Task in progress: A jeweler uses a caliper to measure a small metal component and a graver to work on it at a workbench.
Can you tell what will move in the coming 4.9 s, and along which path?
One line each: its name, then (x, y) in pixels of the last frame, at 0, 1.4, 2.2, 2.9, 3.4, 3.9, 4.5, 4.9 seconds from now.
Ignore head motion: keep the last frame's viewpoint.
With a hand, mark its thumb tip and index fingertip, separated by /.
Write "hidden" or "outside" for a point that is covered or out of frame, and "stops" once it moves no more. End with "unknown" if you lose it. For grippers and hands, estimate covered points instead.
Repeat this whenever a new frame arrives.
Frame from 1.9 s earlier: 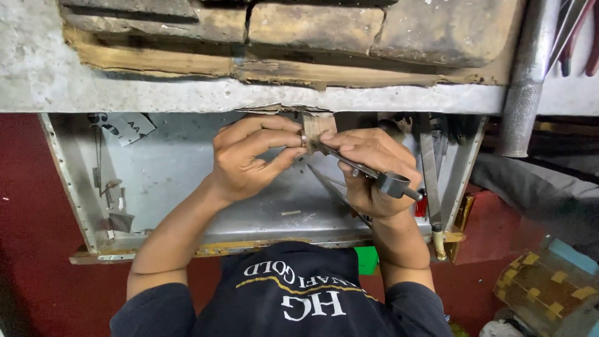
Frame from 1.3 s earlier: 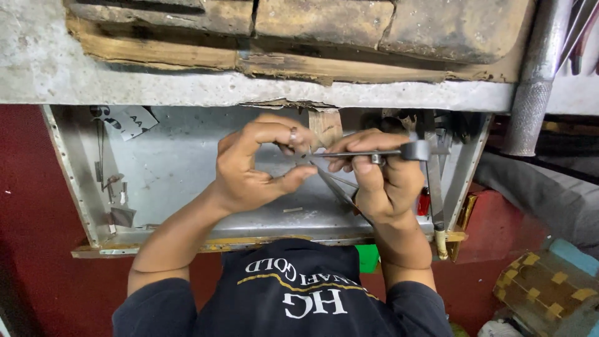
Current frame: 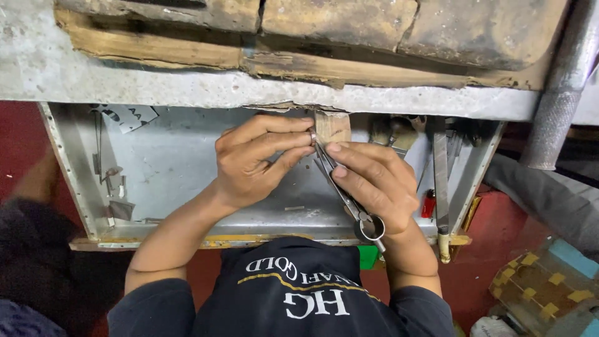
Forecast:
steel spring divider caliper: (346, 195) (357, 198) (350, 202) (371, 199) (340, 204) (339, 204) (353, 204) (357, 209)
left hand: (309, 146)/(312, 137) (305, 140)/(307, 123) stops
right hand: (336, 182)/(330, 170) (339, 200)/(333, 178) (331, 201)/(326, 178) (355, 183)/(348, 167) (333, 188)/(320, 175) (329, 190)/(318, 176) (331, 209)/(329, 174) (344, 210)/(333, 180)

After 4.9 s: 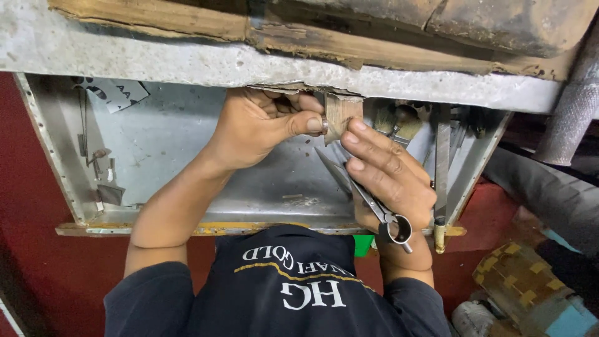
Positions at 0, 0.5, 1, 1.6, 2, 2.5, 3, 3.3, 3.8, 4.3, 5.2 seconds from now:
steel spring divider caliper: (370, 198) (353, 192) (353, 191) (353, 192) (354, 193) (361, 186) (377, 185) (375, 180) (373, 179) (371, 179) (364, 183)
right hand: (357, 199)/(343, 167) (338, 186)/(334, 167) (343, 184)/(331, 167) (341, 177)/(329, 160) (342, 185)/(329, 162) (337, 162)/(331, 156) (345, 155)/(348, 158) (360, 160)/(342, 150) (357, 157)/(341, 146) (358, 149)/(339, 147) (351, 163)/(339, 150)

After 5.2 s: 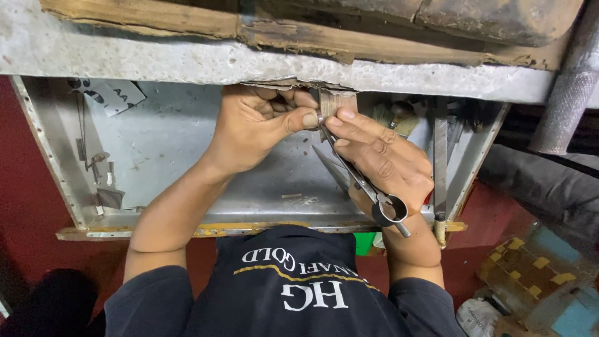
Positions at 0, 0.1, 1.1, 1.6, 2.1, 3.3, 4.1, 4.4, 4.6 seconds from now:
steel spring divider caliper: (361, 180) (361, 181) (362, 177) (361, 179) (375, 177) hidden hidden hidden hidden
graver with round wooden handle: hidden hidden hidden hidden hidden hidden (434, 199) (407, 205) (378, 188)
right hand: (348, 159)/(336, 148) (349, 160)/(335, 150) (353, 143)/(334, 142) (350, 159)/(333, 146) (350, 157)/(345, 152) (406, 134)/(425, 132) (416, 173)/(436, 179) (379, 189)/(406, 175) (346, 178)/(375, 169)

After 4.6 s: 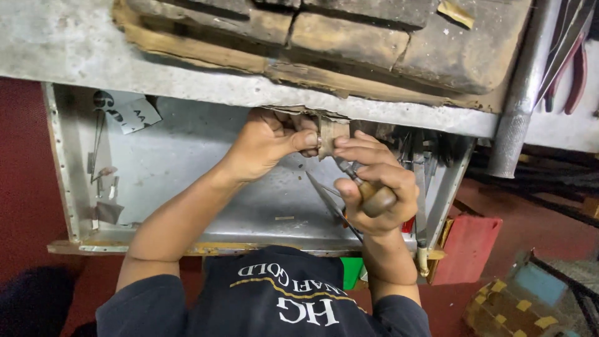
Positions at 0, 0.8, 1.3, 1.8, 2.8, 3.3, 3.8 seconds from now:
graver with round wooden handle: (365, 189) (362, 186) (362, 186) (367, 181) (362, 177) (363, 177) (370, 175)
left hand: (313, 135)/(313, 129) (303, 139)/(301, 132) (306, 139)/(302, 131) (311, 140)/(308, 135) (313, 147)/(309, 126) (315, 145)/(310, 126) (318, 145)/(312, 136)
right hand: (339, 180)/(362, 175) (340, 170)/(358, 178) (341, 169)/(359, 178) (344, 168)/(362, 169) (336, 169)/(359, 167) (335, 164)/(358, 167) (346, 162)/(364, 167)

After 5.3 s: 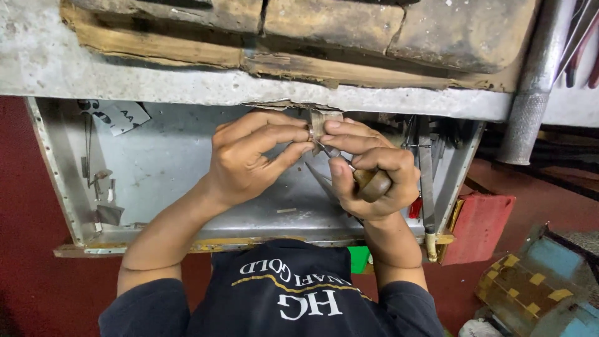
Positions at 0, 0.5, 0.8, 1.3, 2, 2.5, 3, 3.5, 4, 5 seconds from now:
right hand: (331, 162)/(355, 166) (260, 324)/(259, 294) (277, 331)/(276, 319) (337, 162)/(357, 166) (326, 163)/(347, 161) (339, 164)/(361, 162) (328, 159)/(348, 163) (324, 159)/(342, 166) (324, 158)/(342, 165) (331, 160)/(347, 165)

